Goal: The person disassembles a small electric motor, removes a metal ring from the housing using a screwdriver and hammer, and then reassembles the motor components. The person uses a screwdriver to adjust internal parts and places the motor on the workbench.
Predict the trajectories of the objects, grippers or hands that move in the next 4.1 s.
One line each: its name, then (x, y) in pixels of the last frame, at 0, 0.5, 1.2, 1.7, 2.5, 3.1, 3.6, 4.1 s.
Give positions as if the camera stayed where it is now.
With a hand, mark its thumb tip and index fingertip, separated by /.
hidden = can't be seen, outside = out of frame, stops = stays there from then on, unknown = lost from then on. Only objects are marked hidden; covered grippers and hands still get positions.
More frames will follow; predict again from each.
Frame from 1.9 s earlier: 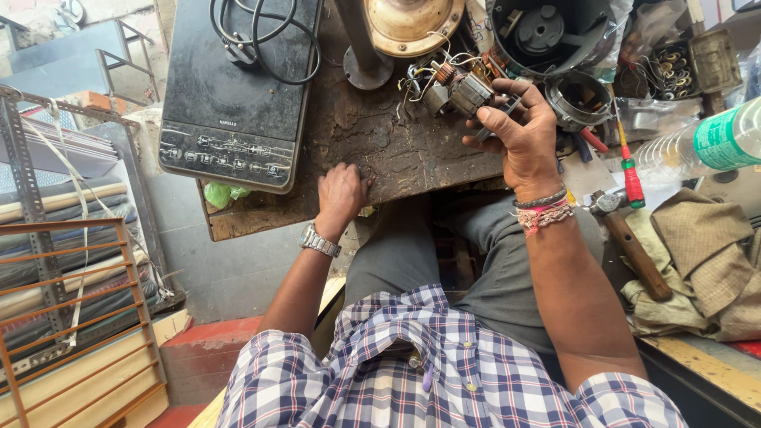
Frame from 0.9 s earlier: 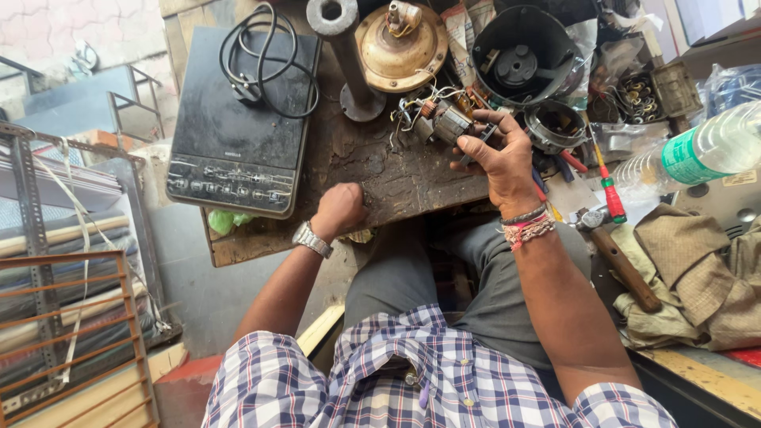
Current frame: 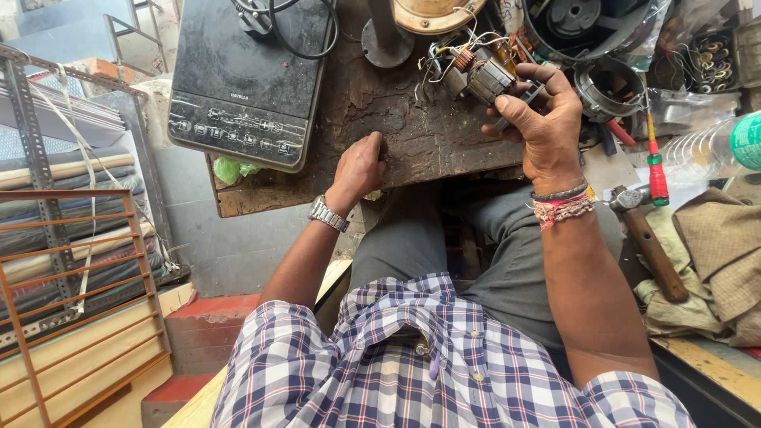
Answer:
motor rotor with copper windings and fan: (489, 78) (488, 78) (471, 83) (471, 84) (475, 82) (494, 81) (506, 64) outside
left hand: (381, 161)/(378, 149) (376, 164)/(379, 161) (423, 45)/(430, 34) (426, 50)/(434, 39) (431, 43)/(438, 35) (450, 28)/(459, 19) (534, 80)/outside outside
right hand: (500, 99)/(516, 68) (501, 98)/(515, 68) (482, 107)/(495, 74) (480, 104)/(495, 74) (494, 102)/(502, 73) (522, 99)/(516, 67) (553, 82)/(518, 66) (498, 94)/(491, 62)

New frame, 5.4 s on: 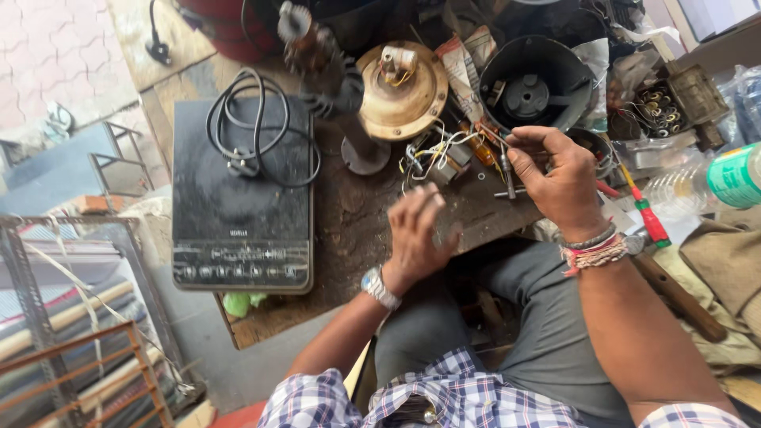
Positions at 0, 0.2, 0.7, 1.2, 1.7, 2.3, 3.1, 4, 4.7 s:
motor stator housing with loose wires: (447, 163) (447, 163) (447, 163) (447, 163) (447, 163) (447, 163) (447, 163) (447, 163) (425, 169)
left hand: (456, 227)/(439, 196) (442, 256)/(441, 220) (440, 237)/(430, 203) (442, 253)/(427, 216) (441, 259)/(429, 214) (445, 256)/(431, 218) (444, 257)/(427, 221) (442, 254)/(426, 219) (402, 160)/(394, 154)
right hand: (511, 150)/(515, 132) (483, 163)/(486, 145) (460, 204)/(464, 185) (449, 204)/(465, 168) (425, 212)/(435, 194) (455, 219)/(463, 196) (434, 218)/(470, 180) (434, 217)/(473, 179) (418, 193)/(456, 138)

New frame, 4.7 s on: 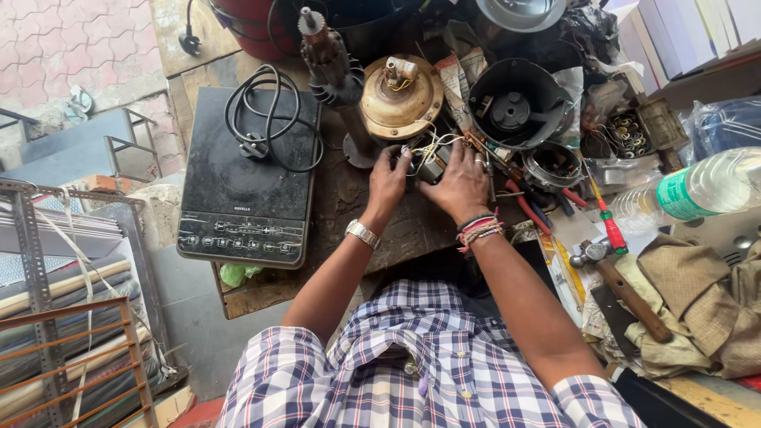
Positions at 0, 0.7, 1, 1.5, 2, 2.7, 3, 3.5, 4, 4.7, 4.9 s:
motor stator housing with loose wires: (429, 163) (439, 190) (450, 202) (462, 213) (461, 211) (473, 197) (470, 202) (464, 208) (461, 215) (481, 211) (482, 212)
left hand: (407, 153)/(400, 147) (426, 179)/(413, 172) (439, 204)/(418, 184) (460, 231)/(444, 205) (414, 205)/(411, 197) (466, 224)/(464, 197) (450, 218)/(461, 198) (431, 214)/(456, 202) (439, 233)/(436, 204) (474, 223)/(477, 190) (474, 223)/(478, 190)
right hand: (420, 188)/(462, 137) (422, 215)/(465, 180) (441, 231)/(484, 204) (477, 208)/(482, 186) (448, 232)/(468, 186) (495, 215)/(497, 202) (487, 205)/(500, 173) (455, 225)/(473, 171) (492, 235)/(509, 212) (452, 231)/(494, 189) (451, 228)/(496, 187)

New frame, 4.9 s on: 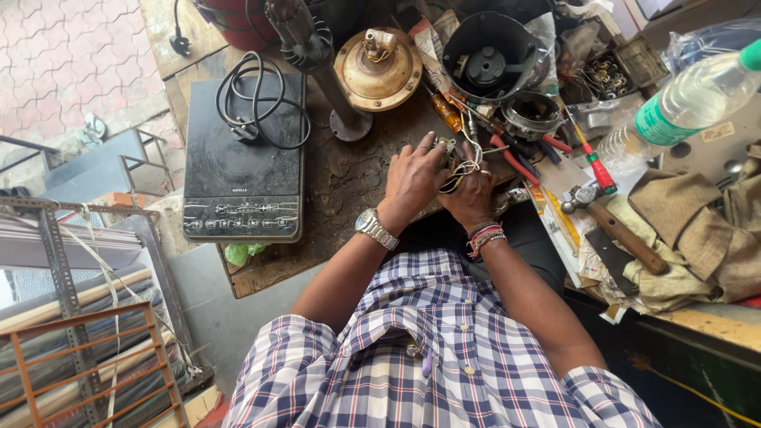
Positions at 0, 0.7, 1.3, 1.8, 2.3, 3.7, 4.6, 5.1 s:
motor stator housing with loose wires: (449, 162) (404, 154) (391, 162) (419, 160) (416, 167) (417, 175) (419, 172) (418, 167)
left hand: (446, 175)/(444, 143) (380, 147)/(377, 135) (366, 143)/(400, 138) (363, 148)/(402, 137) (399, 173)/(410, 148) (392, 151)/(417, 150) (393, 154)/(419, 149) (399, 178)/(417, 147)
right hand: (429, 188)/(464, 139) (401, 179)/(428, 127) (403, 187)/(379, 168) (411, 191)/(454, 132) (420, 166)/(451, 117) (414, 202)/(438, 152) (412, 197)/(441, 145) (411, 197)/(441, 138)

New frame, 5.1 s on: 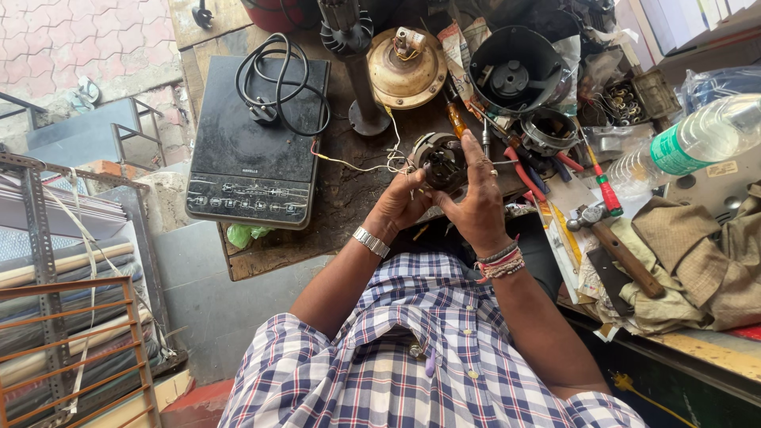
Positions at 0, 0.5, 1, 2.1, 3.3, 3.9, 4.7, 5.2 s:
motor stator housing with loose wires: (440, 164) (429, 151) (424, 161) (434, 141) (429, 151) stops
left hand: (419, 173)/(437, 146) (405, 153)/(427, 140) (400, 160)/(423, 156) (439, 182)/(443, 123) (384, 197)/(374, 170) (376, 193)/(362, 165) stops
right hand: (428, 193)/(467, 137) (487, 203)/(491, 198) (464, 236)/(467, 229) (459, 236)/(462, 228) (451, 250)/(453, 239) (460, 253)/(457, 244) (467, 248)/(464, 241) (471, 236)/(470, 231)

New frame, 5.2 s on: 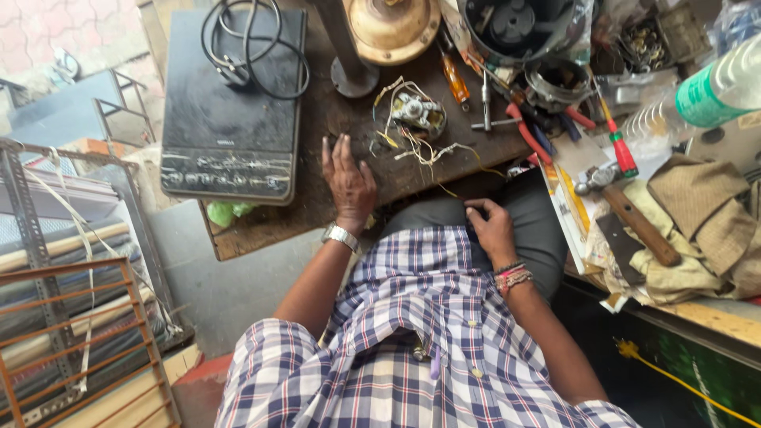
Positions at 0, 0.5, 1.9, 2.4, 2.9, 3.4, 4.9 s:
left hand: (362, 163)/(345, 136) (370, 161)/(353, 134) (422, 128)/(420, 103) (424, 131)/(427, 113) (426, 131)/(428, 116) (423, 129)/(427, 114) (430, 130)/(429, 115)
right hand: (468, 207)/(468, 201) (468, 201)/(466, 194) (452, 129)/(456, 119) (449, 125)/(450, 121) (448, 122)/(448, 122) (444, 119)/(447, 122) (557, 137)/(561, 130)

